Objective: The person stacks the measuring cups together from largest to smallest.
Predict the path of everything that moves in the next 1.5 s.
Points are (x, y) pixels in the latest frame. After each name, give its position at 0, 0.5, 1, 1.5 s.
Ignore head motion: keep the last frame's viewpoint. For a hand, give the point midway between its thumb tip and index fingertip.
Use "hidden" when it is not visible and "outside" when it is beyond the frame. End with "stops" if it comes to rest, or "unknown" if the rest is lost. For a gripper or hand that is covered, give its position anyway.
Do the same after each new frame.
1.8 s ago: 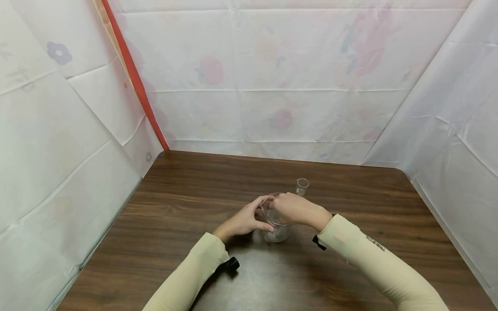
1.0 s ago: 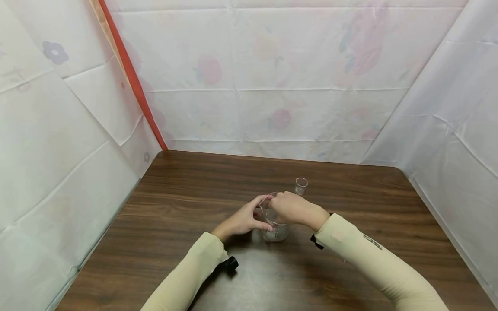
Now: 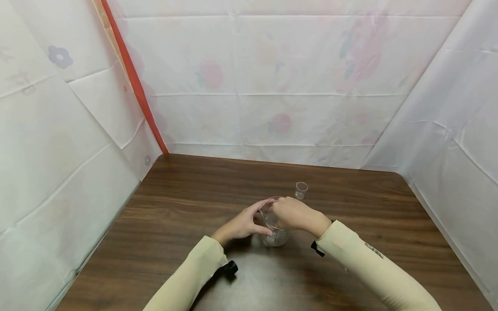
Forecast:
right hand: (268, 223) (263, 220) (263, 214) (265, 205)

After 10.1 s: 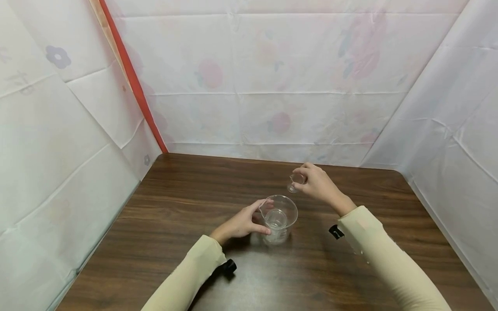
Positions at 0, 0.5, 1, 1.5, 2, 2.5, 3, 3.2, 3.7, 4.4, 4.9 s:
small clear measuring cup: (296, 182) (294, 182) (290, 183) (287, 186) (285, 189) (283, 194) (281, 199) (280, 202) (279, 206) (278, 210) (278, 212)
right hand: (287, 180) (285, 179) (282, 180) (279, 184) (277, 187) (273, 193) (271, 199) (269, 201) (267, 205) (267, 209) (266, 211)

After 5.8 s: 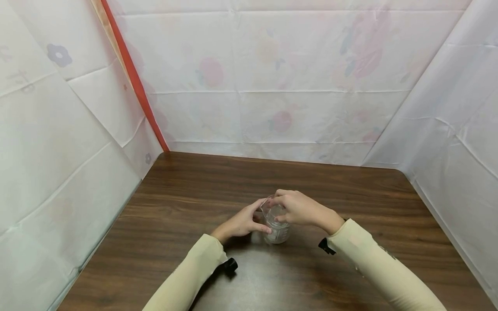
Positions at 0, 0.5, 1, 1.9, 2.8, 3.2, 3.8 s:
small clear measuring cup: (277, 215) (276, 217) (276, 219) (277, 222) (276, 224) stops

